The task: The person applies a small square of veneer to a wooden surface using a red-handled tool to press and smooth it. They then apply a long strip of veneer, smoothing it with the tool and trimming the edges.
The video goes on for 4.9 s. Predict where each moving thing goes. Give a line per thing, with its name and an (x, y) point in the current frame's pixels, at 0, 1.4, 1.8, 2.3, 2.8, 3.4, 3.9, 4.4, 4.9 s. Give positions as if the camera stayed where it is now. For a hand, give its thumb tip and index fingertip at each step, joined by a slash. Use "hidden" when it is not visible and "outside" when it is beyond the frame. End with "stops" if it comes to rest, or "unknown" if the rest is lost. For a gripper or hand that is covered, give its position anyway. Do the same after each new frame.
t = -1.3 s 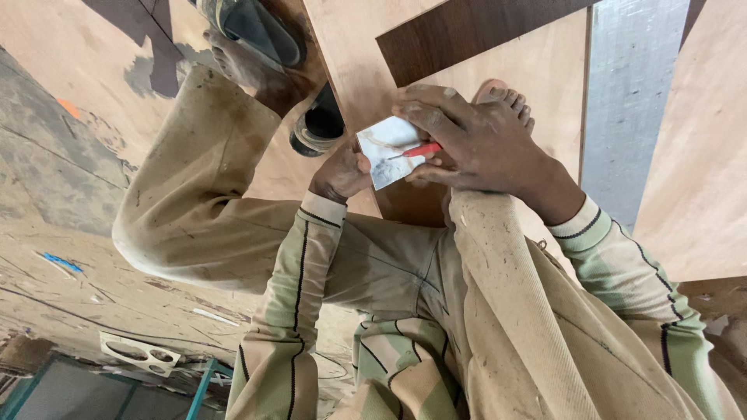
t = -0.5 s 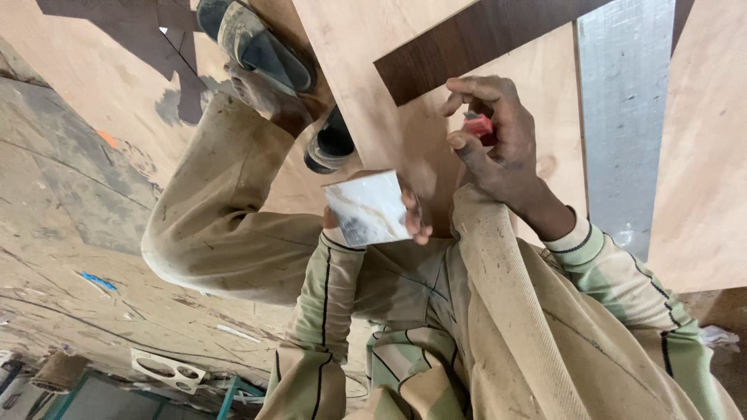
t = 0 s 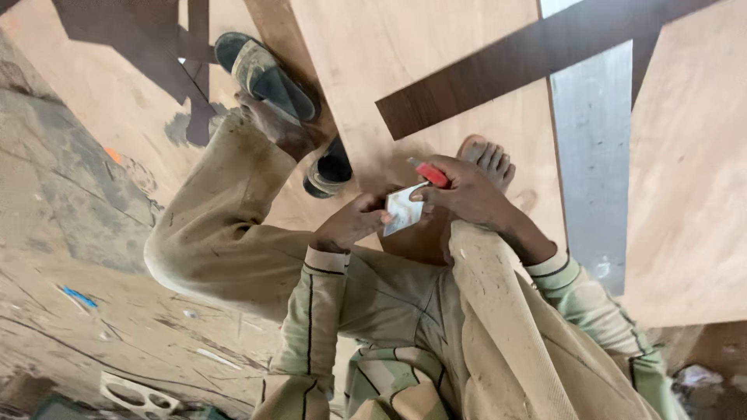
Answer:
white marble-patterned square: (404, 209) (458, 133) (430, 178) (415, 176) (423, 197) (419, 210) (422, 212) (422, 201) (421, 196)
red-handled cutter: (431, 174) (508, 134) (455, 156) (449, 168) (450, 202) (444, 221) (441, 224) (437, 209) (435, 202)
long dark brown veneer strip: (549, 49) (549, 49) (549, 49) (586, 117) (608, 130) (598, 171) (605, 149) stops
left hand: (392, 219)/(407, 197) (351, 144)/(324, 130) (415, 179)/(416, 167) (404, 182)/(405, 177) (410, 196)/(413, 190) (406, 209)/(410, 205) (409, 212)/(413, 211) (412, 202)/(413, 199) (410, 200)/(412, 196)
right hand: (415, 197)/(417, 177) (485, 138)/(488, 135) (441, 171)/(444, 157) (451, 186)/(443, 142) (449, 214)/(442, 173) (441, 234)/(437, 195) (440, 235)/(431, 198) (439, 226)/(431, 188) (438, 217)/(430, 180)

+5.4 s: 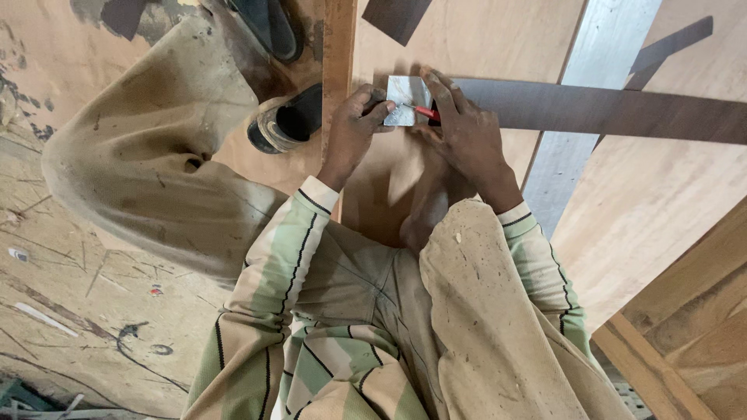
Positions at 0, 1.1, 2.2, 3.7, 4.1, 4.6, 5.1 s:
white marble-patterned square: (407, 102) (445, 90) (446, 104) (443, 103) (443, 104) (440, 104) (448, 94)
red-handled cutter: (424, 112) (447, 127) (463, 132) (453, 139) (455, 137) (474, 125) (479, 110)
left hand: (391, 101)/(392, 101) (425, 94)/(419, 94) (424, 108)/(418, 110) (425, 109)/(414, 108) (436, 133)/(440, 78) (429, 120)/(435, 77) (431, 114)/(445, 67)
right hand: (413, 131)/(431, 72) (463, 138)/(464, 103) (465, 128)/(469, 117) (460, 140)/(466, 117) (463, 138)/(464, 111) (472, 136)/(478, 113) (473, 128)/(483, 115)

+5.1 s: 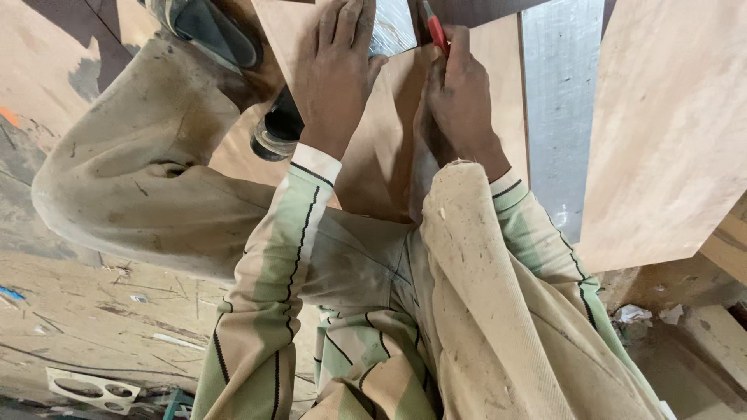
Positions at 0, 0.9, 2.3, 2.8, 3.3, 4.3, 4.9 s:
white marble-patterned square: (390, 27) (393, 39) hidden hidden (403, 34) hidden (386, 19)
red-handled cutter: (437, 31) (429, 30) (441, 52) (437, 70) (429, 17) hidden (420, 53)
left hand: (384, 58)/outside (377, 59)/(367, 18) unknown
right hand: (438, 56)/(443, 35) (429, 43)/(443, 7) (442, 72)/(449, 58) (442, 93)/(449, 87) (426, 27)/(436, 31) (422, 49)/(431, 34) (419, 70)/(436, 74)

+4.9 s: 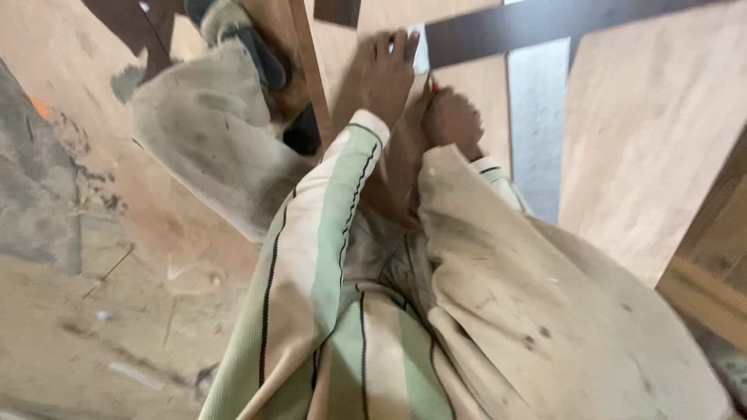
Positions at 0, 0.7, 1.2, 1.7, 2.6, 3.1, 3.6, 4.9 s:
white marble-patterned square: (413, 49) (410, 33) (405, 42) (415, 50) (408, 18) hidden hidden (385, 6)
red-handled cutter: (434, 85) (432, 33) (427, 42) (431, 73) (431, 16) (432, 43) (433, 68) (472, 49)
long dark brown veneer strip: (572, 16) (572, 16) (572, 16) (572, 16) (572, 16) (572, 16) (572, 16) outside
left hand: (404, 61)/(414, 24) (405, 54)/(411, 13) (402, 66)/(408, 25) (395, 54)/(398, 48) (398, 41)/outside unknown
right hand: (432, 98)/(445, 104) (428, 39)/(437, 47) (423, 55)/(438, 59) (430, 79)/(441, 79) (426, 25)/(437, 30) (435, 73)/(443, 69) (436, 82)/(443, 79) (461, 81)/(479, 18)

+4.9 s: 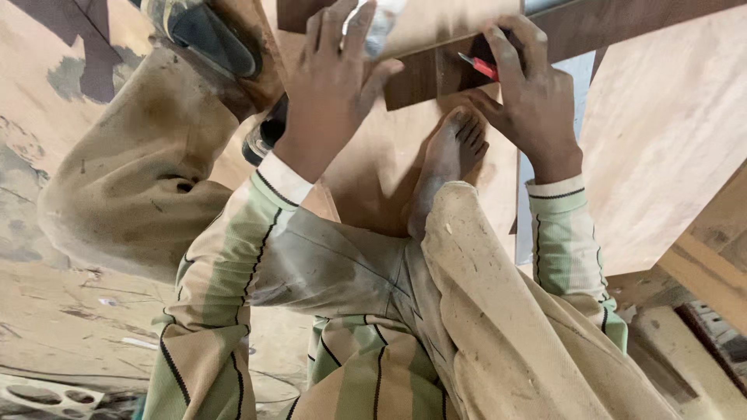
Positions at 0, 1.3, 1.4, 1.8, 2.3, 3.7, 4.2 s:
white marble-patterned square: (376, 23) (376, 5) stops
red-handled cutter: (482, 66) (411, 121) (416, 123) (433, 119) (447, 55) (496, 19) (434, 76)
long dark brown veneer strip: (572, 30) (564, 32) (570, 29) (592, 19) (606, 3) outside outside
dark brown veneer square: hidden hidden (358, 81) (355, 69) (309, 7) outside outside
left hand: (401, 68)/(367, 4) (355, 61)/(371, 56) (354, 62)/(371, 56) (351, 45)/(368, 41) outside outside (373, 38)/(380, 29)
right hand: (467, 99)/(493, 34) (413, 125)/(395, 89) (416, 125)/(401, 91) (430, 120)/(419, 88) (433, 75)/(463, 14) (464, 71)/outside (426, 100)/(451, 26)

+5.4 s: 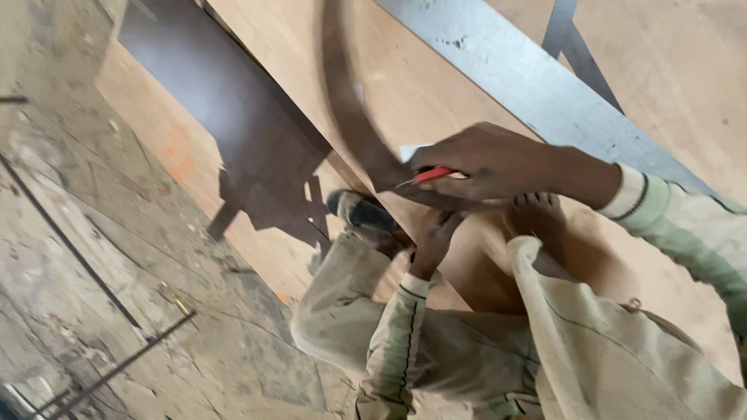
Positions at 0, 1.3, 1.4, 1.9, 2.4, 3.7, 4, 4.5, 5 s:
white marble-patterned square: (410, 153) (410, 153) (410, 153) (403, 155) (405, 149) (476, 183) (429, 177) (410, 172) (406, 175)
red-handled cutter: (430, 175) (425, 137) (421, 138) (424, 139) (427, 142) (524, 183) (463, 172) (444, 167) (438, 167)
long dark brown veneer strip: (356, 134) (365, 234) (361, 232) (360, 229) (339, 233) (591, 25) (551, 44) stops
left hand: (459, 212)/(461, 212) (449, 196)/(448, 194) (449, 196)/(449, 196) (456, 196)/(457, 194) (423, 237)/(419, 232) (439, 173)/(456, 147) (392, 183)/(382, 161) (429, 197)/(397, 182) (426, 192)/(402, 178)
right hand: (439, 190)/(420, 173) (432, 151)/(423, 124) (431, 154)/(421, 125) (438, 166)/(418, 124) (435, 168)/(424, 122) (524, 192)/(497, 148) (475, 181)/(443, 149) (448, 172)/(423, 145) (445, 174)/(418, 146)

